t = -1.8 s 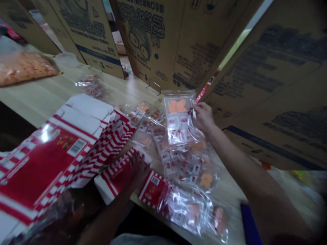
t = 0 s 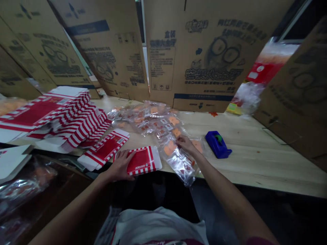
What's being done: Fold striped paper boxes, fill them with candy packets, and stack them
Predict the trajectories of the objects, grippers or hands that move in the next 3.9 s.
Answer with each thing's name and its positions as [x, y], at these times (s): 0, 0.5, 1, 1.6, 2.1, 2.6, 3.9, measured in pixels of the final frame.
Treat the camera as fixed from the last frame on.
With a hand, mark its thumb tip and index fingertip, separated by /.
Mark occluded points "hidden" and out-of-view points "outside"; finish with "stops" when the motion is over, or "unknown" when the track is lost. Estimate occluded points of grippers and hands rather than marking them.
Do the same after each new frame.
clear candy packet: [178, 161] [180, 172] [173, 169] hidden hidden hidden hidden
red striped paper box: [140, 161] [144, 165] [144, 171] [145, 170] [163, 188] [165, 189] [168, 188]
left hand: [132, 178]/[136, 153] [139, 182]/[144, 156] [139, 189]/[145, 161] [143, 186]/[143, 159] [155, 182]/[147, 163] [154, 175]/[151, 161] [160, 163]/[162, 167]
right hand: [176, 143]/[178, 142] [169, 159]/[165, 157] [175, 156]/[169, 154] [160, 174]/[164, 159] [178, 172]/[183, 163] [179, 177]/[180, 162] [178, 164]/[175, 165]

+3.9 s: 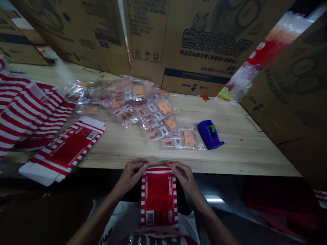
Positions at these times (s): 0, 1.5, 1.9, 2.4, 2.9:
red striped paper box: [159, 197] [169, 186] [172, 185] [175, 187] [180, 196]
left hand: [148, 167]/[151, 171] [164, 164]/[160, 163] [168, 165]/[162, 162] [172, 167]/[166, 165] [177, 167]/[173, 169]
right hand: [171, 167]/[167, 167] [218, 151]/[217, 146] [221, 138]/[219, 141] [228, 142]/[225, 146] [224, 150]/[222, 153]

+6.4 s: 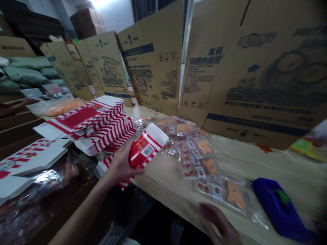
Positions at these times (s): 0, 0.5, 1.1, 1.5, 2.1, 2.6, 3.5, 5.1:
red striped paper box: [143, 150] [190, 210] [188, 206] [180, 233] outside outside outside [174, 234]
left hand: [142, 168]/[134, 139] [179, 214]/[172, 177] [172, 203]/[167, 216] [174, 196]/[176, 183] [172, 196]/[170, 195] [172, 208]/[172, 209] [174, 212]/[175, 215] [199, 202]/[197, 200]
right hand: [201, 217]/[202, 206] [196, 214]/[194, 205] [201, 195]/[201, 188] [200, 224]/[197, 203] [201, 212]/[202, 208] [201, 222]/[198, 222] [203, 228]/[200, 231] outside

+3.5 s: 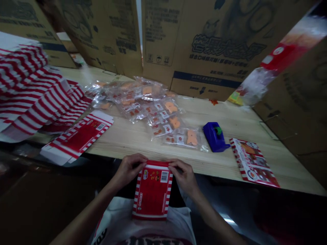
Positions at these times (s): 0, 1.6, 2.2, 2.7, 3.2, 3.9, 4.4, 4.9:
red striped paper box: [153, 190] [143, 179] [145, 189] [127, 157] [134, 154] [144, 156] [146, 156] [147, 156]
clear candy packet: [182, 139] [182, 139] [182, 139] [182, 139] [184, 138] [198, 172] [184, 158] [179, 156]
left hand: [145, 164]/[146, 166] [164, 150]/[163, 149] [169, 165]/[171, 165] [104, 139]/[105, 136] [127, 168]/[135, 141] [143, 173]/[153, 145] [148, 171]/[157, 146] [153, 174]/[157, 146]
right hand: [168, 166]/[166, 168] [224, 152]/[223, 154] [170, 172]/[173, 167] [185, 147]/[186, 149] [193, 144]/[197, 147] [195, 150]/[190, 141] [168, 155]/[163, 149] [191, 158]/[191, 150]

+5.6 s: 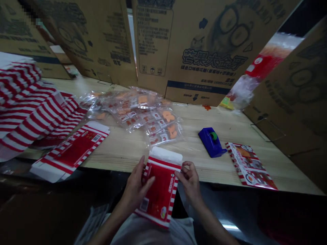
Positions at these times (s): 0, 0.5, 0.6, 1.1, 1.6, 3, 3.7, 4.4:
red striped paper box: [159, 187] [153, 205] [153, 207] [151, 211] [151, 211] [160, 197] [162, 190] [160, 212]
left hand: [152, 177]/[145, 157] [148, 181]/[147, 172] [148, 181]/[145, 178] [143, 174]/[143, 167] [144, 175]/[143, 177] [158, 174]/[154, 175] [159, 174]/[153, 172] [160, 178]/[154, 177]
right hand: [175, 172]/[182, 166] [171, 177]/[169, 173] [169, 178]/[167, 180] [166, 176]/[164, 173] [163, 177]/[164, 179] [217, 156]/[213, 154] [228, 149]/[227, 151] [225, 157]/[226, 160]

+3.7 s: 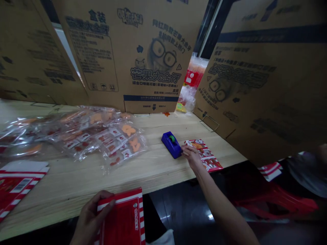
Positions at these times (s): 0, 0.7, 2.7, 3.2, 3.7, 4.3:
red striped paper box: [122, 219] outside hidden hidden [204, 154] [204, 154]
red striped paper box: [13, 187] [13, 187] outside outside [51, 197] [95, 203]
left hand: [115, 201]/[110, 201] [114, 207]/[109, 208] [20, 200]/outside [8, 204]/outside [80, 213]/[46, 181] [95, 205]/[87, 187]
right hand: [182, 148]/[183, 149] [181, 156]/[183, 158] unknown

